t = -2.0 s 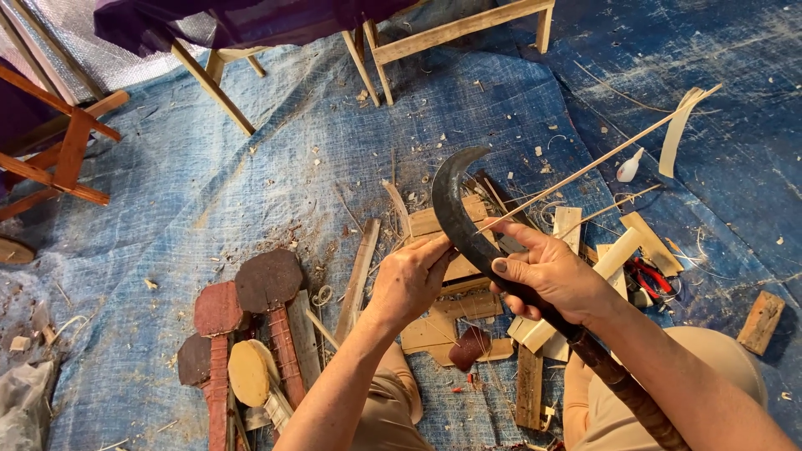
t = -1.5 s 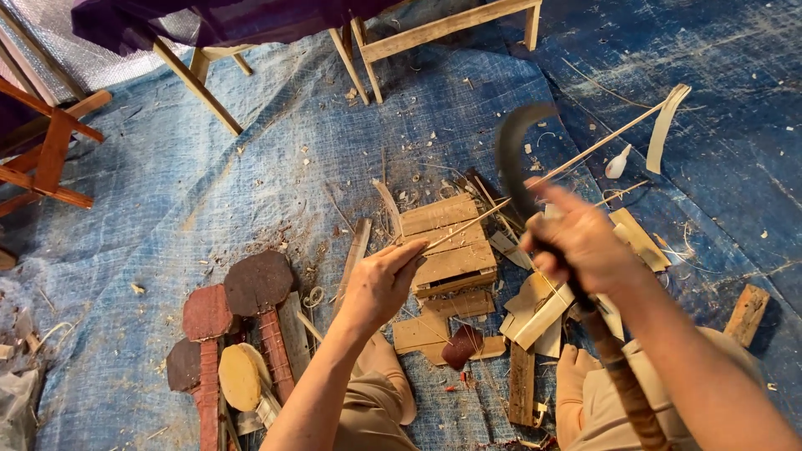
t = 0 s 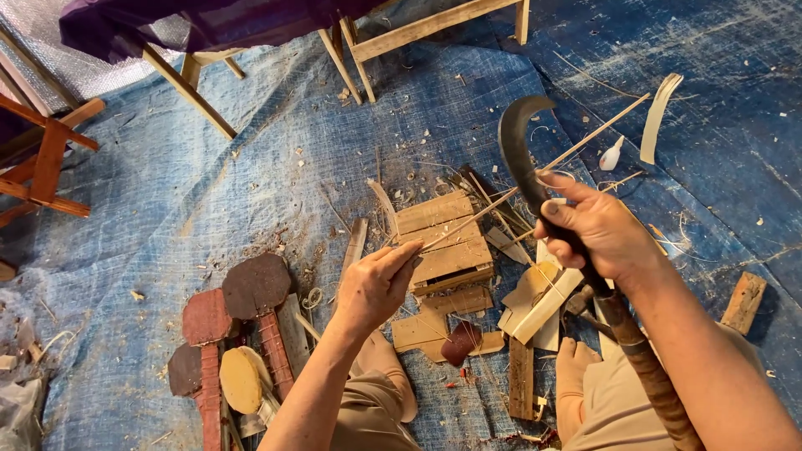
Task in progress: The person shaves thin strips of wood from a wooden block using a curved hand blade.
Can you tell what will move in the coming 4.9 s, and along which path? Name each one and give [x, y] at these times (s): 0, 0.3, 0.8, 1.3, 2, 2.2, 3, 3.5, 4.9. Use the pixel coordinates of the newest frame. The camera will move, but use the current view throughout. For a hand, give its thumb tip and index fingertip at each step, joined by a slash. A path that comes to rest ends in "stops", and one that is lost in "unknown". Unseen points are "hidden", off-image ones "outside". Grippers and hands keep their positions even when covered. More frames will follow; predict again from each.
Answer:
curved billhook blade with wooden handle: [544, 210] [489, 254] [626, 171] [463, 274] [487, 259] [567, 191] [547, 210] [475, 271] [464, 280]
long thin wooden stick: [515, 190] [535, 181] [495, 195] [535, 175] [542, 187] [505, 195] [485, 167] [550, 160] [550, 151]
left hand: [414, 258]/[420, 244] [413, 253]/[420, 241] [377, 260]/[382, 245] [421, 249]/[427, 239] [428, 254]/[434, 242] [399, 258]/[406, 246] [405, 254]/[408, 243] [438, 252]/[445, 255] [431, 256]/[440, 258]
right hand: [546, 206]/[537, 175] [497, 245]/[484, 215] [621, 160]/[608, 126] [467, 270]/[454, 236] [497, 255]/[484, 221] [569, 188]/[556, 156] [555, 203]/[544, 166] [481, 271]/[464, 233] [475, 282]/[456, 245]

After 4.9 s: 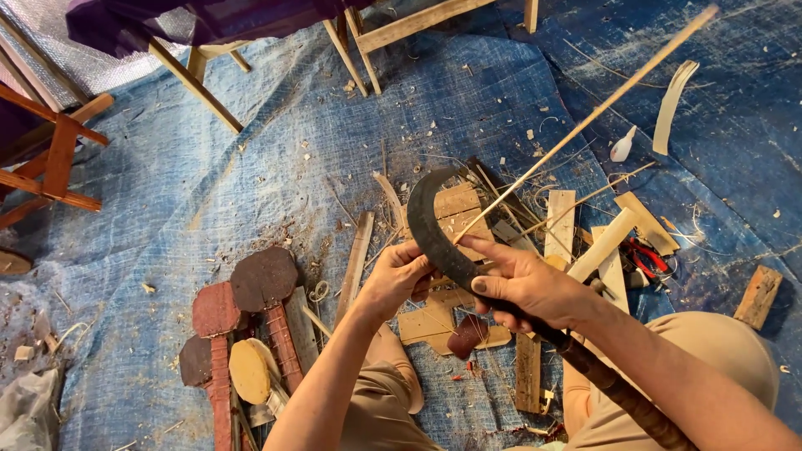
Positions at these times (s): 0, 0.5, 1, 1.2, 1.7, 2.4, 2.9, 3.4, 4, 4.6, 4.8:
curved billhook blade with wooden handle: [469, 277] [479, 272] [534, 217] [466, 280] [467, 282] [490, 257] [478, 267] [477, 267] [662, 151] [509, 235] [526, 214]
long thin wooden stick: [558, 147] [559, 143] [539, 163] [553, 160] [549, 164] [548, 168] [543, 159] [539, 171] [483, 196] [516, 182] [493, 193]
left hand: [435, 252]/[444, 254] [441, 252]/[450, 254] [430, 258]/[443, 255] [429, 260]/[439, 258] [432, 258]/[443, 254] [435, 258]/[445, 253] [433, 254]/[445, 251] [429, 258]/[440, 253] [379, 267]/[390, 262] [417, 257]/[428, 248] [406, 259]/[417, 250]
right hand: [479, 278]/[460, 242] [487, 275]/[468, 236] [537, 213]/[522, 172] [483, 276]/[463, 239] [484, 272]/[463, 239] [500, 253]/[479, 227] [484, 268]/[464, 240] [489, 259]/[470, 228] [654, 140]/[645, 110] [513, 229]/[498, 196] [529, 214]/[520, 179]

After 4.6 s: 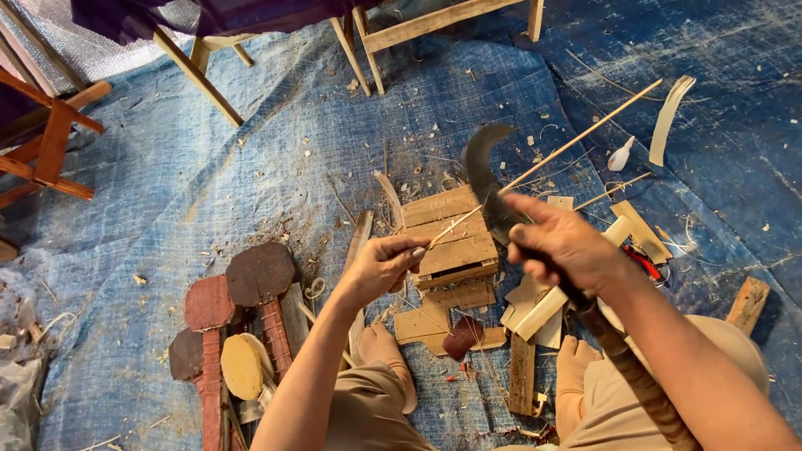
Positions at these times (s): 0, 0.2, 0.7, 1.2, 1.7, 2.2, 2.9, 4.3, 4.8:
curved billhook blade with wooden handle: [511, 232] [529, 211] [582, 177] [543, 198] [484, 251] [647, 153] [482, 254] [472, 259] [462, 269]
long thin wooden stick: [520, 179] [496, 189] [489, 193] [486, 201] [509, 198] [470, 183] [556, 168] [542, 167] [537, 176]
left hand: [419, 251]/[429, 242] [408, 252]/[418, 244] [391, 256]/[401, 249] [386, 262]/[396, 252] [405, 258]/[414, 248] [374, 256]/[383, 245] [442, 250]/[450, 236] [440, 249]/[440, 233] [432, 252]/[440, 253]
right hand: [515, 226]/[501, 193] [532, 211]/[524, 176] [578, 173]/[565, 141] [546, 196]/[535, 168] [490, 247]/[476, 216] [649, 148]/[640, 118] [485, 257]/[477, 221] [474, 261]/[469, 227] [465, 274]/[456, 235]

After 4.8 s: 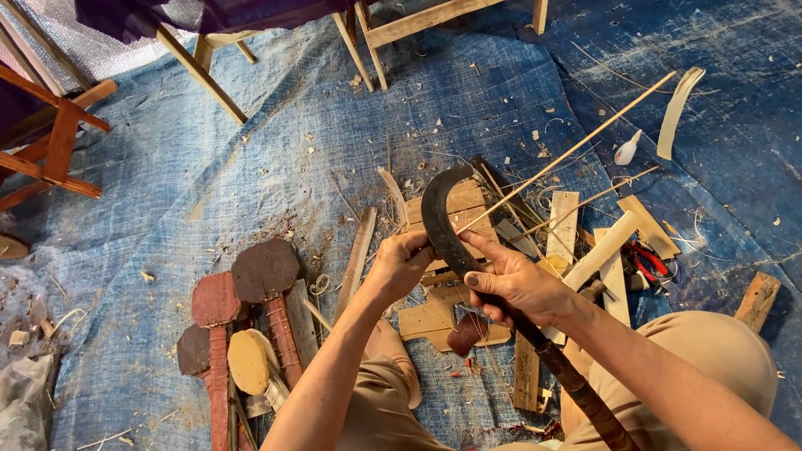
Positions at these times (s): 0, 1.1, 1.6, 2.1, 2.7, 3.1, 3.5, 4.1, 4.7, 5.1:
curved billhook blade with wooden handle: [466, 269] [466, 268] [470, 263] [538, 207] [491, 248] [464, 272] [505, 234] [477, 261] [479, 261] [536, 209]
long thin wooden stick: [541, 174] [533, 171] [534, 171] [505, 196] [519, 195] [533, 184] [518, 184] [529, 185] [522, 183] [499, 200]
left hand: [435, 252]/[444, 253] [434, 251]/[445, 250] [440, 249]/[446, 250] [419, 262]/[427, 252] [427, 258]/[437, 253] [433, 256]/[441, 253] [430, 255]/[436, 244] [438, 258]/[443, 252] [429, 256]/[435, 245] [408, 263]/[417, 252]
right hand: [469, 274]/[460, 235] [466, 273]/[459, 231] [470, 267]/[462, 229] [532, 210]/[526, 177] [492, 245]/[484, 212] [467, 273]/[457, 239] [500, 236]/[492, 199] [481, 265]/[468, 233] [481, 257]/[469, 217] [535, 213]/[527, 177]

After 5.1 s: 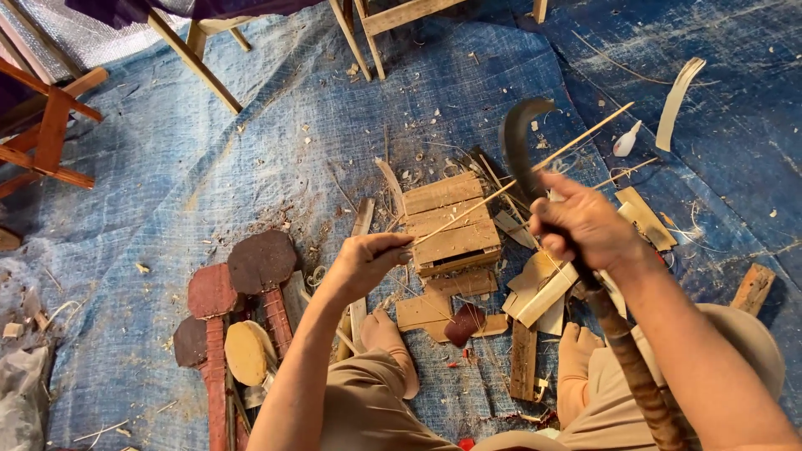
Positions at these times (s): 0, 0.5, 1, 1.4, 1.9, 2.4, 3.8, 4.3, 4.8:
curved billhook blade with wooden handle: [536, 200] [485, 251] [532, 206] [565, 186] [569, 181] [581, 178] [503, 237] [495, 238] [537, 204]
long thin wooden stick: [499, 192] [500, 201] [470, 204] [467, 207] [462, 208] [459, 206] [504, 198] [495, 203] [460, 221]
left hand: [407, 255]/[416, 243] [432, 244]/[434, 242] [409, 238]/[408, 240] [402, 241]/[402, 241] [400, 244]/[399, 244] [394, 244]/[392, 240] [438, 241]/[445, 242] [431, 246]/[439, 243] [420, 246]/[427, 240]
right hand: [535, 205]/[528, 168] [490, 244]/[480, 212] [534, 205]/[528, 173] [565, 183]/[561, 154] [567, 183]/[560, 159] [584, 176]/[590, 129] [506, 237]/[494, 203] [499, 234]/[488, 203] [540, 204]/[536, 171]

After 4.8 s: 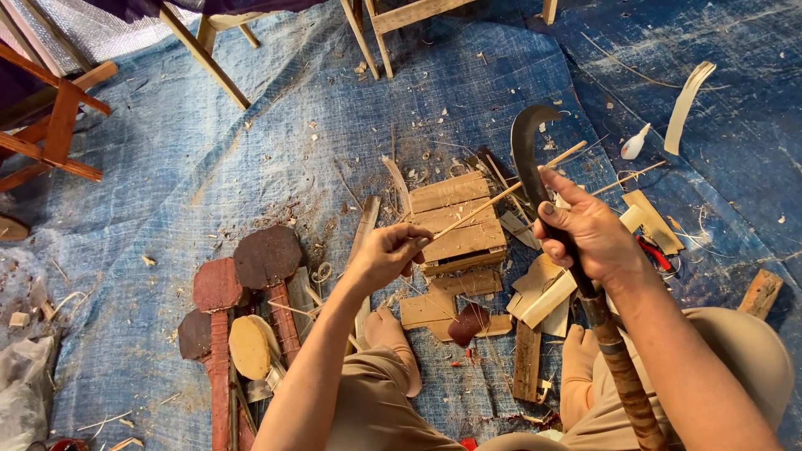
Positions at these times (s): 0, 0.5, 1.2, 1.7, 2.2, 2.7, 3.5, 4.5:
curved billhook blade with wooden handle: [541, 204] [515, 231] [517, 228] [543, 208] [503, 237] [571, 196] [527, 224] [521, 228]
long thin wooden stick: [464, 219] [477, 223] [465, 228] [453, 232] [461, 231] [443, 237] [438, 239] [434, 237]
left hand: [424, 243]/[431, 238] [440, 245]/[448, 246] [428, 246]/[438, 245] [415, 250]/[425, 247] [424, 247]/[436, 246] [403, 256]/[416, 254] [404, 254]/[416, 250] [399, 252]/[413, 244]
right hand: [544, 203]/[541, 171] [514, 231]/[505, 200] [520, 230]/[514, 197] [546, 208]/[541, 179] [507, 237]/[497, 207] [578, 200]/[563, 168] [529, 227]/[561, 171] [526, 225]/[553, 177]

